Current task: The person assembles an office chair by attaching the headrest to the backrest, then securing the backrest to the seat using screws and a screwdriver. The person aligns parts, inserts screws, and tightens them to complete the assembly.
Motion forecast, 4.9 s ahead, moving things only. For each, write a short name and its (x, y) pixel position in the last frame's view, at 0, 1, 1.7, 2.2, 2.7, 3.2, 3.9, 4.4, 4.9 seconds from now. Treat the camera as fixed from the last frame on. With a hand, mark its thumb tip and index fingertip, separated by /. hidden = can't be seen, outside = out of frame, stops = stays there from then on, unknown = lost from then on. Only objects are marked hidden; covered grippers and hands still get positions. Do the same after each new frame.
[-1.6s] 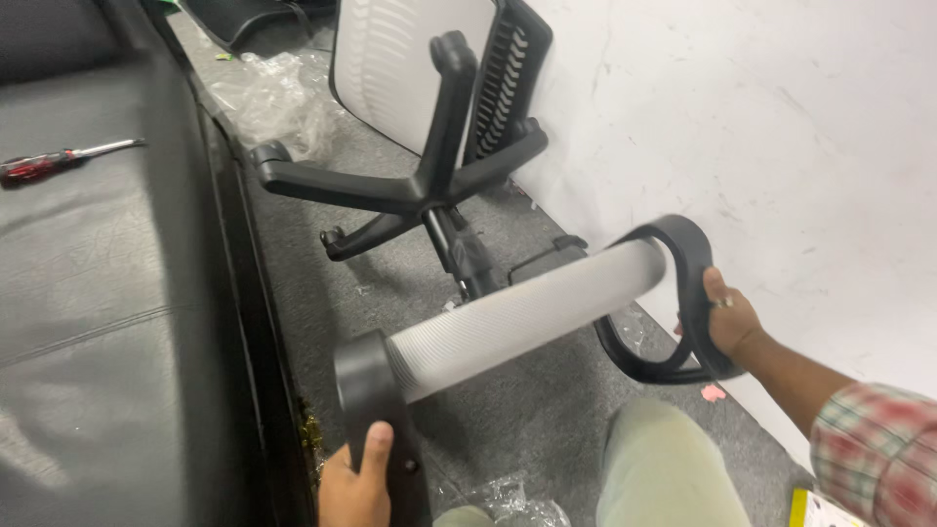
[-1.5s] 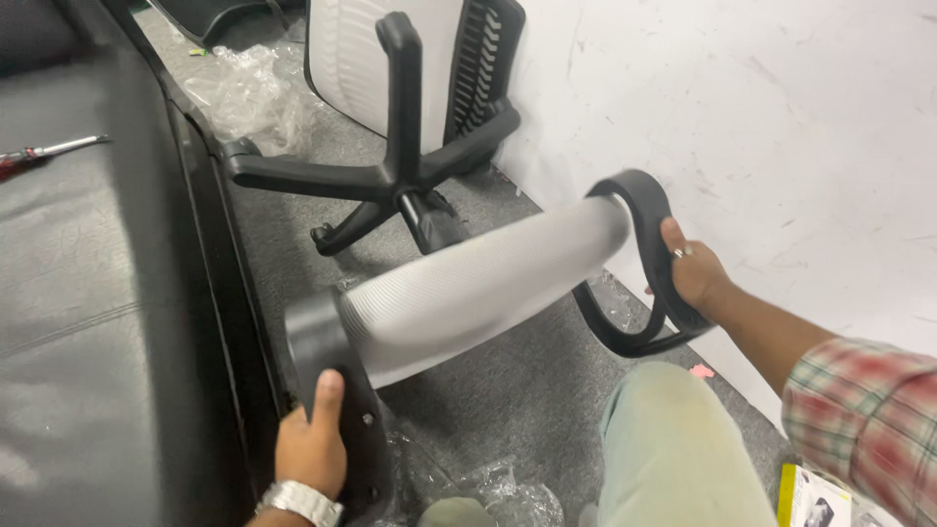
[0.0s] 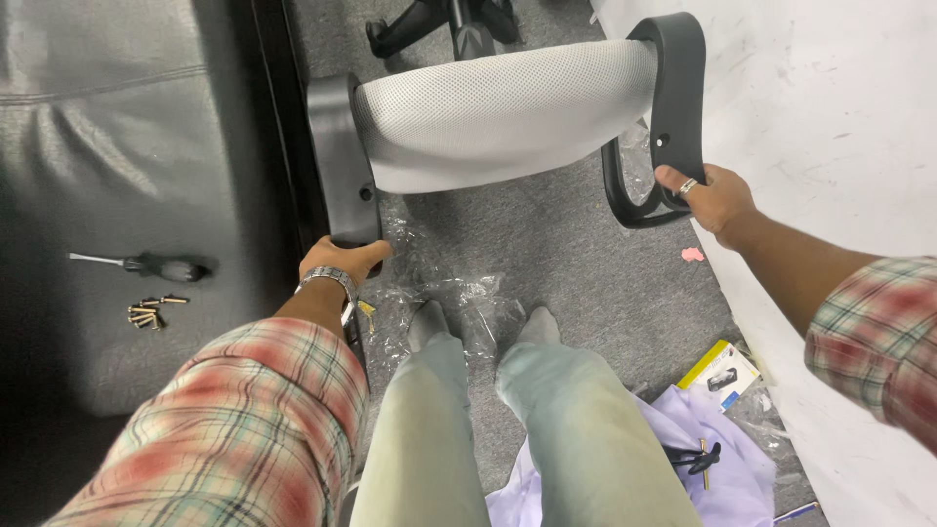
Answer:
office chair seat with armrests and wheeled base: (501, 117) (522, 218) (530, 175) (508, 213) (509, 216) (522, 213) (556, 170) (558, 174) (531, 142)
left hand: (387, 252)/(347, 253) (397, 204)/(340, 221) (403, 59)/(354, 86) (347, 144)/(308, 131) (368, 125)/(328, 112) (354, 203)/(304, 212) (397, 84)/(350, 60) (453, 151)/(438, 156) (493, 176)/(474, 192)
right hand: (660, 175)/(671, 190) (718, 209)/(729, 275) (779, 127)/(772, 153) (716, 207)/(726, 205) (710, 214)/(730, 222) (706, 299)/(754, 322) (719, 296)/(730, 322) (668, 330)/(688, 360) (616, 271)/(642, 276)

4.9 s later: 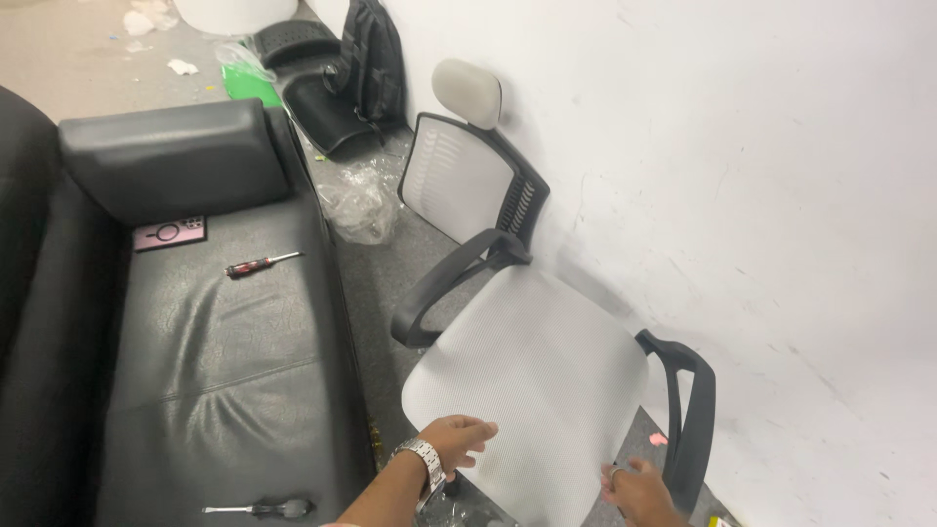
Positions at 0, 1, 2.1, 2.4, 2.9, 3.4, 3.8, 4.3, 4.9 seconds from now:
mesh backrest with headrest: (457, 176) (457, 176) (457, 176) (457, 176) (457, 176) (457, 176) (457, 176) (457, 176) (478, 200)
left hand: (495, 423)/(485, 429) (454, 109)/(519, 117) (562, 178)/(572, 172) (552, 161)/(547, 172) (582, 159)/(599, 152) (528, 242)/(535, 244) (556, 140)/(572, 155) (523, 121)/(523, 131) (475, 149)/(501, 135)
right hand: (606, 464)/(632, 463) (721, 180)/(644, 160) (586, 172)/(558, 186) (589, 152)/(553, 140) (574, 177)/(546, 180) (530, 152)/(511, 181) (588, 147)/(557, 142) (502, 168)/(523, 179) (493, 179)/(523, 147)

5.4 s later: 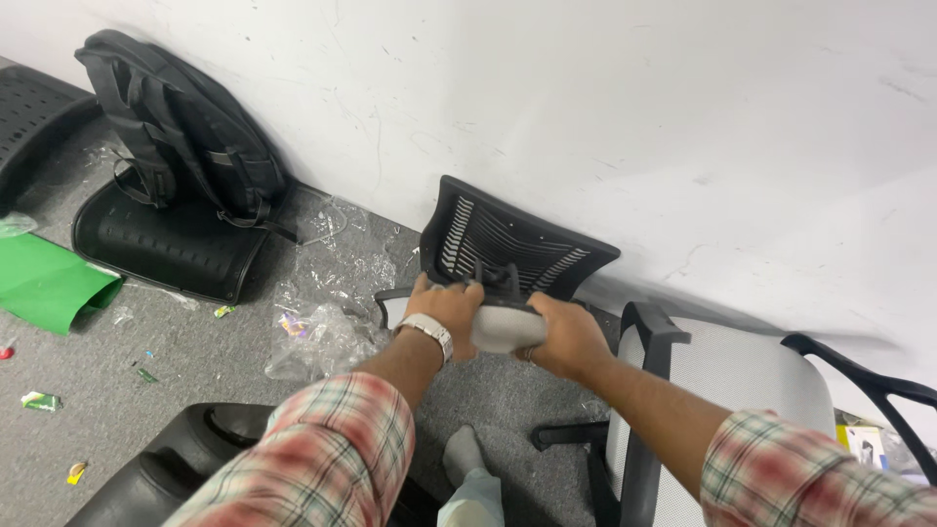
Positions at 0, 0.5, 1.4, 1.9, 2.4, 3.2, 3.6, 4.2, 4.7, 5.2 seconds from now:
mesh backrest with headrest: (476, 315) (503, 351) (616, 436) (585, 449) (543, 462) (660, 434) hidden hidden outside outside
left hand: (472, 353)/(474, 295) (494, 375)/(480, 315) (599, 378)/(551, 256) (597, 390)/(560, 267) (563, 233)/(515, 161) (518, 169)/(498, 127) (650, 161)/(574, 85) (896, 171)/(781, 56) outside/(889, 191) (910, 307)/(847, 264)
right hand: (512, 356)/(524, 321) (536, 381)/(551, 339) (812, 277)/(630, 233) (633, 397)/(629, 268) (695, 310)/(680, 202) unknown

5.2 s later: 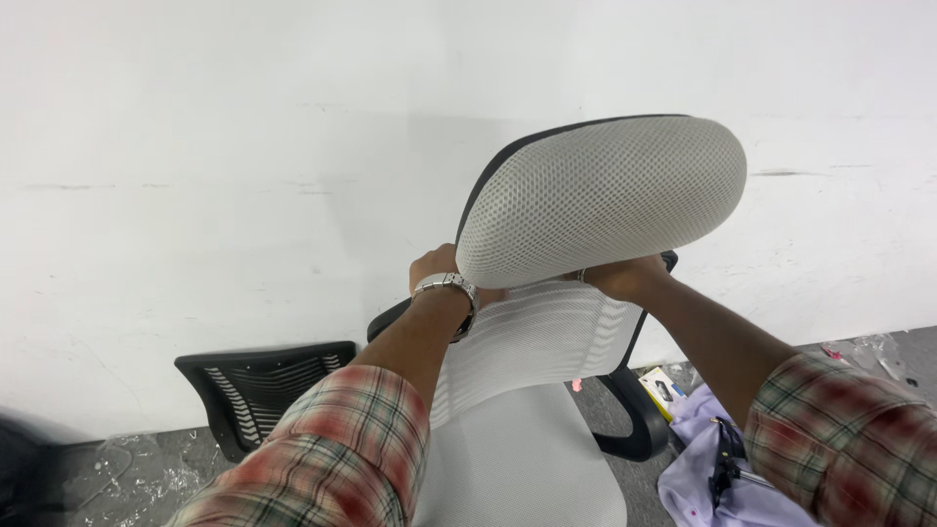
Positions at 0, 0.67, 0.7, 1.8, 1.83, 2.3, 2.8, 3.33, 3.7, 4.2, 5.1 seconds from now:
office chair seat with armrests and wheeled base: (512, 461) (512, 461) (512, 461) (512, 461) (512, 461) (512, 461) (512, 461) (512, 461) (512, 461) (526, 508) (565, 499)
mesh backrest with headrest: (520, 340) (534, 358) (534, 357) (529, 325) (530, 323) (519, 315) (534, 267) (565, 285) (575, 282) (564, 259) (588, 277)
left hand: (495, 296)/(469, 289) (488, 307)/(482, 308) (489, 308)/(481, 308) (523, 279)/(495, 263) (524, 279)/(496, 261) (516, 261)/(489, 239) unknown
right hand: (566, 282)/(577, 260) (587, 282)/(590, 273) (586, 285)/(589, 271) (576, 280)/(599, 247) (576, 279)/(599, 244) (571, 270)/(590, 235) (563, 267)/(577, 229) (562, 351)/(590, 298) (554, 350)/(591, 294) (552, 330)/(582, 272) (561, 315)/(592, 294)

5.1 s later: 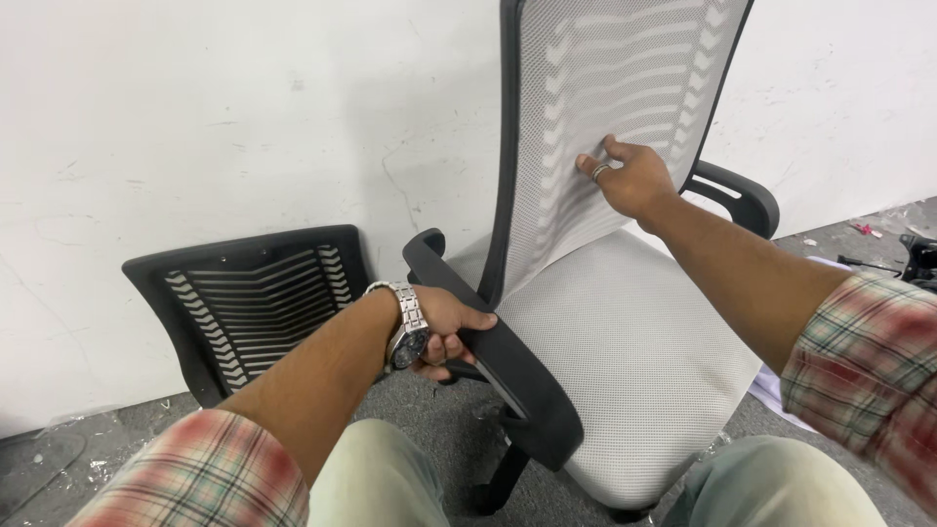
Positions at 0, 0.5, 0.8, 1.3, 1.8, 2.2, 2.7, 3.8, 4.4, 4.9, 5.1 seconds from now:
office chair seat with armrests and wheeled base: (630, 359) (657, 304) (615, 303) (654, 323) (629, 310) (592, 298) (573, 337) (570, 405) stops
mesh backrest with headrest: (608, 110) (654, 130) (690, 145) (732, 150) (718, 163) (698, 147) (690, 178) (563, 189) (549, 197) (556, 187) (561, 176)
left hand: (495, 321)/(472, 357) (637, 343)/(650, 397) (714, 335)/(749, 385) (650, 289)/(627, 287) (615, 347)/(575, 311) (693, 364)/(624, 342) (819, 417)/(773, 387) (456, 229)/(393, 195) (427, 216)/(341, 194) (403, 164)/(356, 184) (408, 158)/(360, 179)
right hand: (579, 162)/(611, 141) (665, 152)/(640, 154) (725, 169)/(681, 174) (703, 220)/(722, 206) (701, 232)/(721, 212) (711, 230)/(723, 210) (785, 203)/(781, 220) (700, 212)/(701, 205) (695, 201)/(695, 197) (726, 168)/(719, 173) (742, 140)/(736, 152)

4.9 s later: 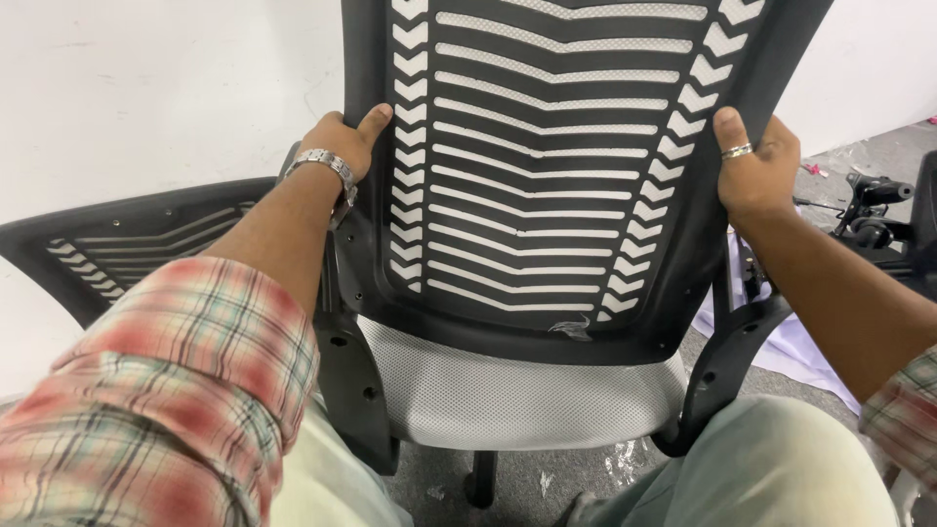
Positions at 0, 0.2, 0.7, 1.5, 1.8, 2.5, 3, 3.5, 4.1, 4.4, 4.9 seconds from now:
mesh backrest with headrest: (545, 132) (550, 120) (568, 118) (572, 123) (577, 115) (583, 110) (583, 120) (574, 128) (582, 150) (582, 150) (572, 149)
small clear plastic scrap: (571, 328) (571, 328) (571, 328) (571, 328) (571, 328) (571, 328) (571, 328) (571, 328) (571, 328) (600, 326) (621, 317)
left hand: (385, 105)/(340, 127) (387, 96)/(342, 121) (401, 104)/(359, 135) (411, 138)/(369, 167) (412, 138)/(372, 166) (416, 97)/(370, 132) (422, 134)/(381, 172) (411, 154)/(378, 178) (422, 155)/(385, 167) (424, 160)/(385, 169) (420, 171)/(383, 186)
right hand: (726, 113)/(719, 118) (746, 81)/(740, 96) (780, 71)/(767, 87) (782, 106)/(777, 95) (778, 100)/(779, 85) (806, 46)/(805, 34) (792, 62)/(789, 54) (772, 73)/(768, 72) (675, 253)/(699, 240) (610, 317)/(628, 294) (623, 303)/(626, 298)

